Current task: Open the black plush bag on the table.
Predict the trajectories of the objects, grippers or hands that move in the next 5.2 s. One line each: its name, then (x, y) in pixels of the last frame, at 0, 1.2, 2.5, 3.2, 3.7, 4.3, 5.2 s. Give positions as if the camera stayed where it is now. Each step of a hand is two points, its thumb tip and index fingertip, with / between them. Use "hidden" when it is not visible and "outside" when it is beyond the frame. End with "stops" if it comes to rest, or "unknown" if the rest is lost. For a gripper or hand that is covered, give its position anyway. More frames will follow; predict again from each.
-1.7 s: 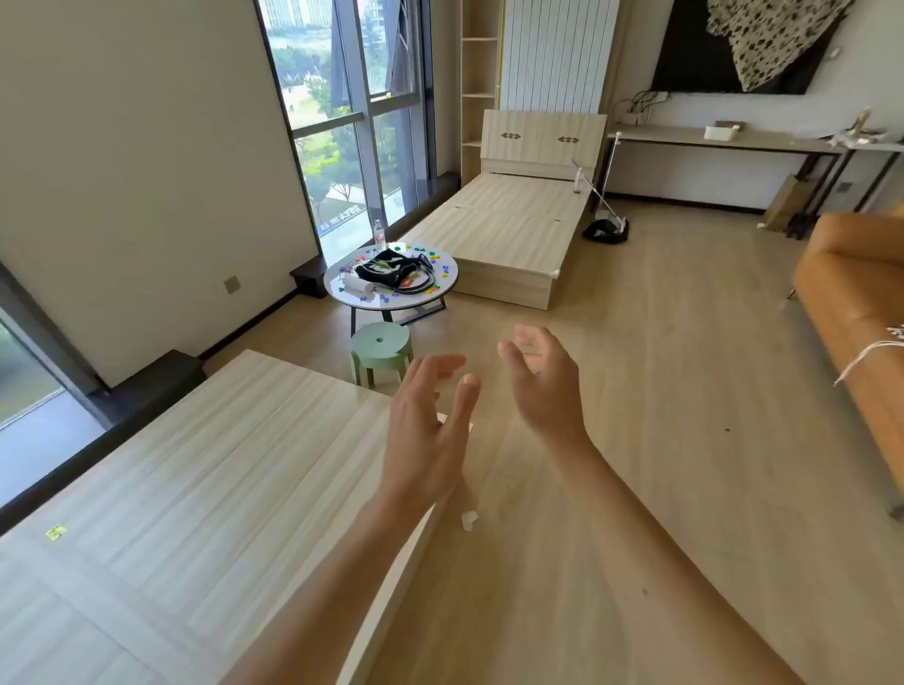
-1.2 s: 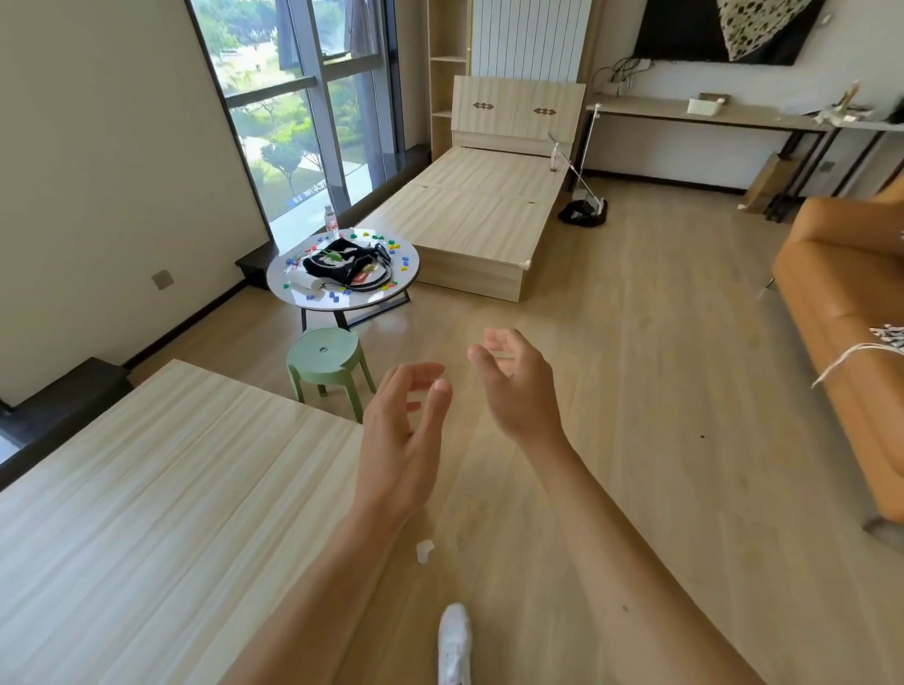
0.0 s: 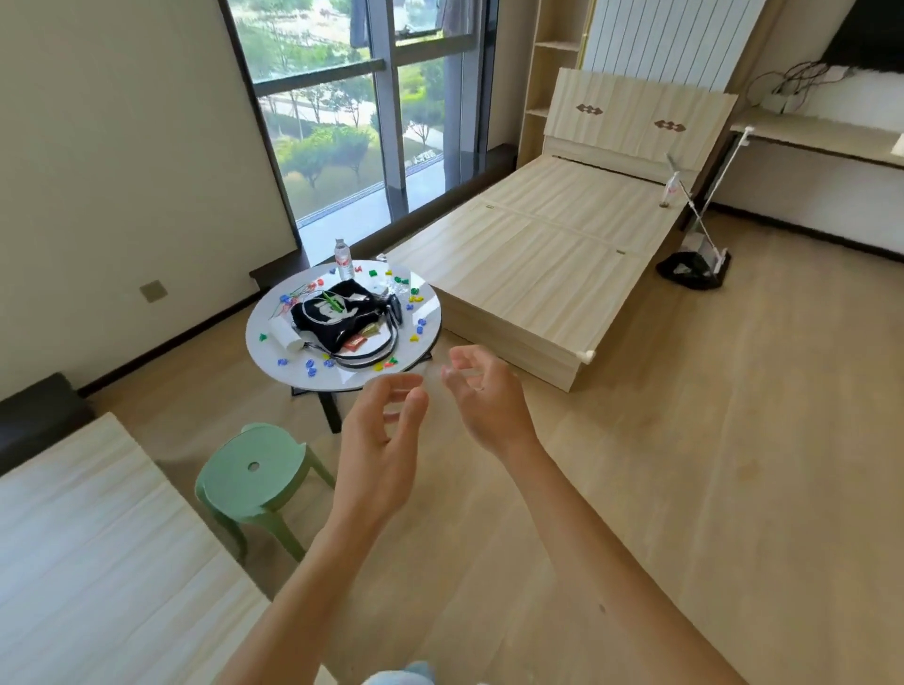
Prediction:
left hand: (418, 388)/(429, 382) (390, 197)/(391, 193) (377, 307)/(369, 311) (372, 313)/(371, 313) (376, 316)/(373, 315) (357, 313)/(355, 318) (342, 316)/(336, 321)
right hand: (443, 367)/(447, 353) (386, 213)/(383, 214) (376, 303)/(367, 301) (378, 313)/(368, 309) (374, 315)/(374, 313) (373, 311)/(375, 308) (357, 303)/(354, 297)

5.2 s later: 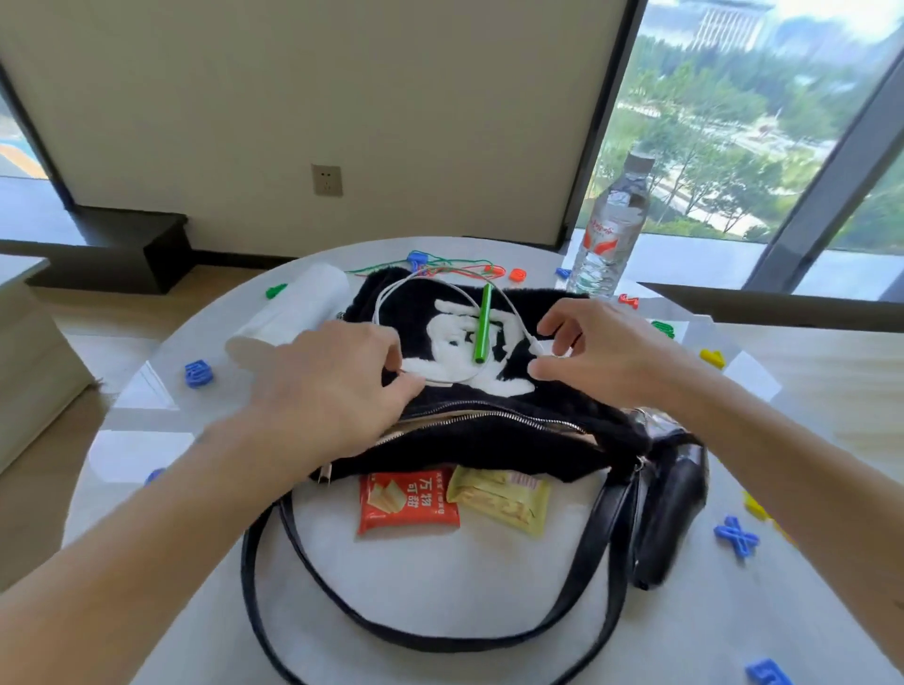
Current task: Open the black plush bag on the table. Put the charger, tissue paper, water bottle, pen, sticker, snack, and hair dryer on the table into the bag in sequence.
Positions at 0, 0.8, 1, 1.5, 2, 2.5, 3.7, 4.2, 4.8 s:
white charger with cable: (548, 350) (548, 350) (548, 350) (548, 350) (535, 347) (488, 353) (477, 318) (441, 287) (575, 303)
green pen: (483, 323) (513, 290) (658, 308) (685, 403) (651, 387) stops
left hand: (422, 369)/(395, 369) (461, 367)/(440, 343) (446, 365)/(430, 342) (421, 347)/(402, 325) (421, 341)/(394, 331) (417, 347)/(409, 379) (457, 254)/(471, 241) (466, 311)/(469, 290) (428, 368)/(442, 358)
right hand: (525, 366)/(537, 337) (507, 299)/(519, 305) (647, 321)/(658, 324) (671, 381)/(697, 365) (532, 349)/(552, 352) (467, 324)/(493, 335) (441, 262)/(448, 269) (366, 287)/(414, 262) (553, 261)/(561, 257)

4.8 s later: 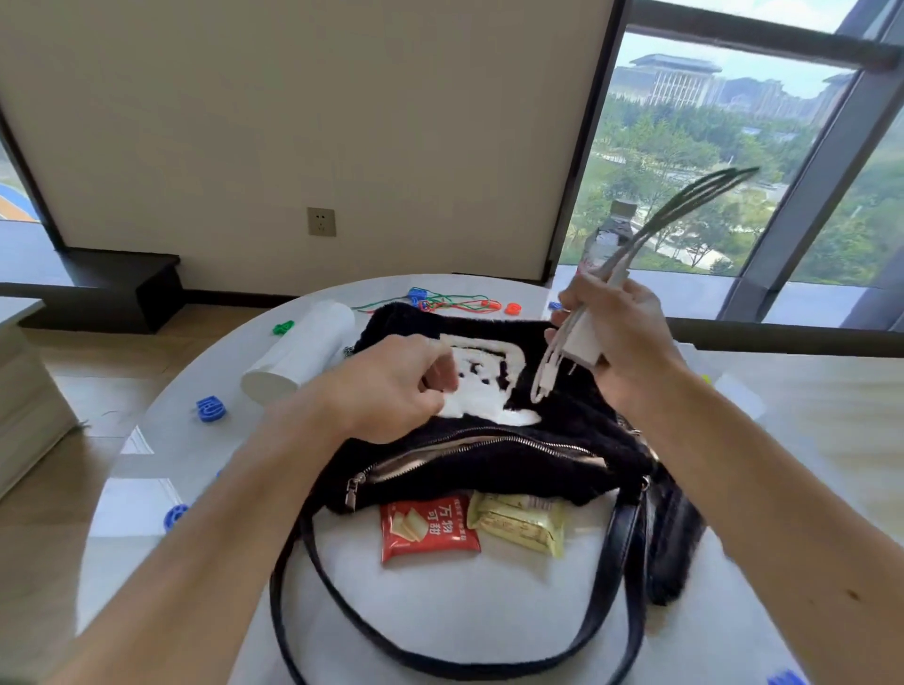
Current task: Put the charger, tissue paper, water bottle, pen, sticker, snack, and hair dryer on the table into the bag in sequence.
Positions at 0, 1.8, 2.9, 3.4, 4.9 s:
black plush bag: (477, 412) (468, 394) (500, 403) (507, 410) (473, 405)
white charger with cable: (582, 332) hidden (500, 383) stops
left hand: (446, 396)/(458, 386) (453, 403)/(510, 296) (439, 405)/(486, 331) (441, 399)/(486, 342) (429, 407)/(480, 324)
right hand: (560, 294)/(567, 290) (481, 375)/(488, 359) (563, 349)/(571, 353) (601, 406)/(637, 392) (443, 371)/(443, 334)

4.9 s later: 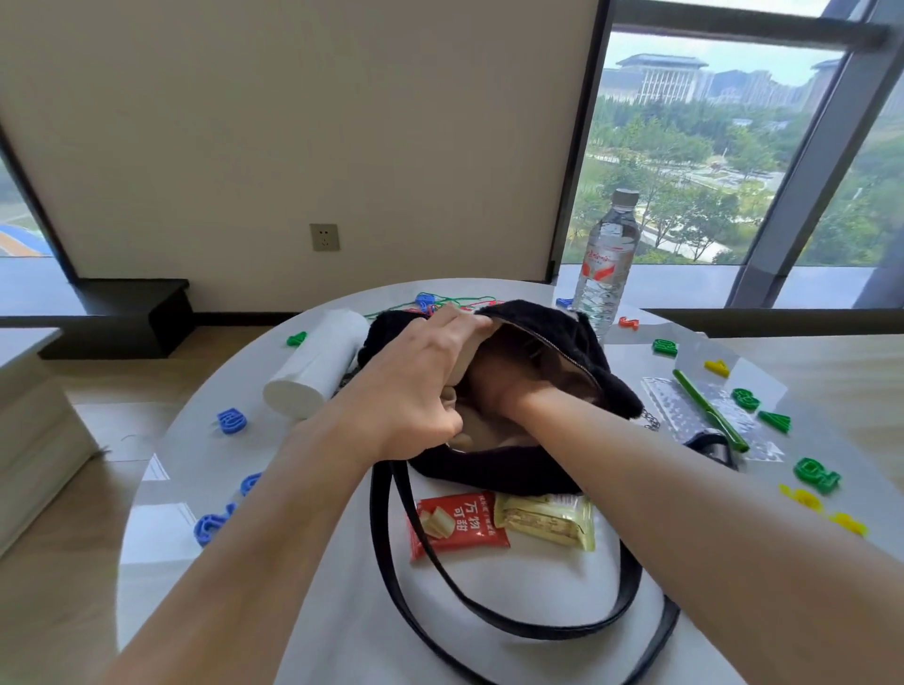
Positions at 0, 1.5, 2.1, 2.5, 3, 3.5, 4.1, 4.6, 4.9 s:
black plush bag: (494, 395) (522, 422) (531, 419) (512, 422) (498, 388) (495, 386) (507, 380) (501, 369) (497, 377)
white paper roll: (318, 363) (563, 220) (694, 267) (545, 359) hidden hidden hidden hidden hidden
left hand: (449, 403)/(495, 317) (474, 260)/(502, 274) (483, 406)/(483, 403) (457, 401)/(468, 361) (454, 370)/(480, 326) (443, 384)/(460, 346) (490, 404)/(502, 329) (489, 409)/(498, 333) (476, 375)/(497, 330)
right hand: (458, 370)/(455, 334) (564, 278)/(529, 285) (690, 260)/(691, 227) (518, 403)/(550, 303) (508, 338)/(483, 316) (461, 345)/(453, 326) (631, 222)/(652, 220) (577, 275)/(630, 250) (593, 263)/(637, 248)

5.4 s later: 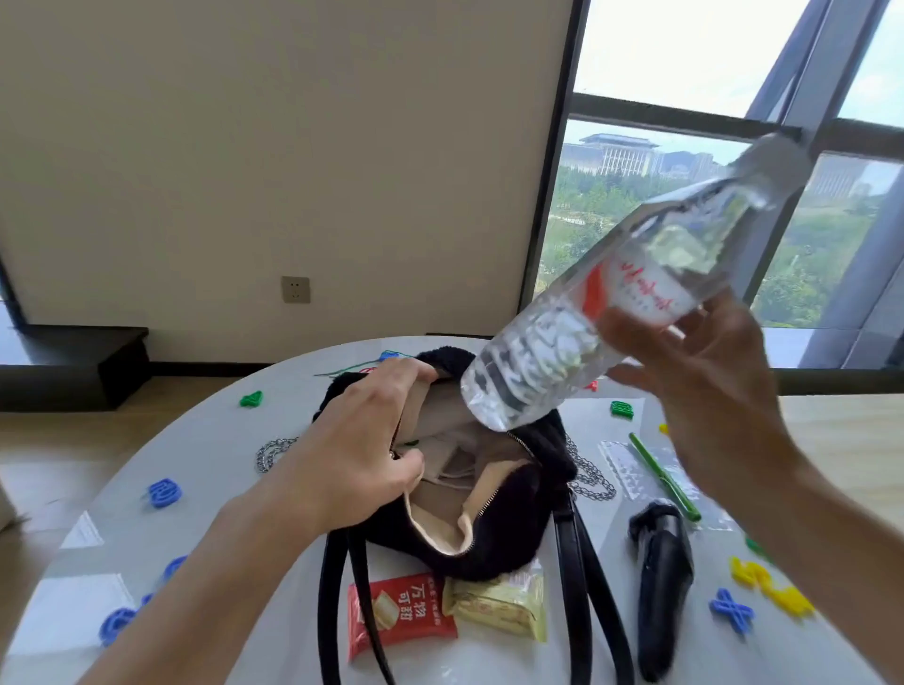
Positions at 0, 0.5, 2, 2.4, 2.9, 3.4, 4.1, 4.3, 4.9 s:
black plush bag: (459, 466) (440, 459) (466, 466) (478, 477) (468, 476) (458, 473) (462, 471) (459, 480) (507, 507)
green pen: (664, 476) (664, 476) (664, 476) (664, 476) (657, 460) (452, 478) (434, 502) (429, 508) (429, 508)
clear water bottle: (629, 290) (443, 428) (419, 456) (458, 460) stops
left hand: (424, 449)/(444, 370) (405, 445)/(428, 349) (397, 472)/(444, 391) (409, 491)/(440, 415) (396, 472)/(435, 414) (410, 468)/(457, 377) (402, 483)/(450, 392) (408, 492)/(442, 436) (529, 477)/(530, 453)
right hand: (602, 316)/(633, 274) (467, 458)/(457, 381) (449, 500)/(431, 441) (620, 412)/(628, 414) (674, 478)/(673, 473) (516, 487)/(494, 488) (435, 488)/(434, 495) (486, 486)/(492, 486) (637, 477)/(693, 498)

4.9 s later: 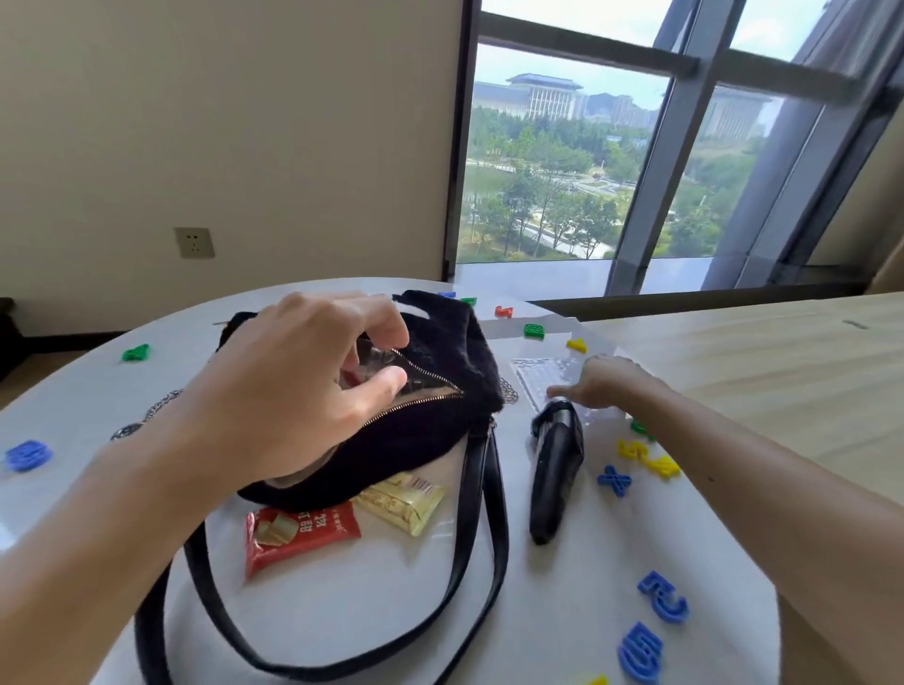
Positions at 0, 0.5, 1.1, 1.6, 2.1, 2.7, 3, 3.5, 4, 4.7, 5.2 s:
black plush bag: (388, 403) (388, 403) (347, 398) (353, 394) (352, 384) (337, 398) (337, 398) (337, 398) (337, 398) (347, 404) (351, 411)
sheet of round stickers: (562, 384) (562, 388) (535, 203) (306, 405) hidden hidden hidden hidden hidden hidden hidden
red snack packet: (301, 532) (301, 532) (301, 532) (301, 532) (301, 532) (301, 532) (341, 530) (358, 510) (404, 379) (353, 424) (345, 450)
yellow snack packet: (401, 500) (401, 500) (401, 500) (401, 500) (401, 500) (401, 500) (388, 498) (412, 469) (428, 368) (348, 402) (341, 432)
left hand: (409, 372)/(410, 350) (407, 370)/(405, 347) (309, 363)/(288, 327) (269, 348)/(270, 338) (286, 317)/(289, 309) (278, 481)/(279, 470) (287, 535)/(288, 539) (353, 539)/(357, 481) (409, 380)/(381, 381) (426, 530)/(384, 553) (314, 421)/(311, 431)
right hand: (543, 385)/(593, 398) (545, 400)/(582, 381) (554, 208)/(580, 202) (401, 404)/(355, 399) (346, 336)/(343, 358) (381, 448)/(388, 451) (377, 506)/(406, 489) (411, 478)/(459, 466) (391, 433)/(411, 391) (376, 426)/(358, 399) (353, 461)/(358, 447)

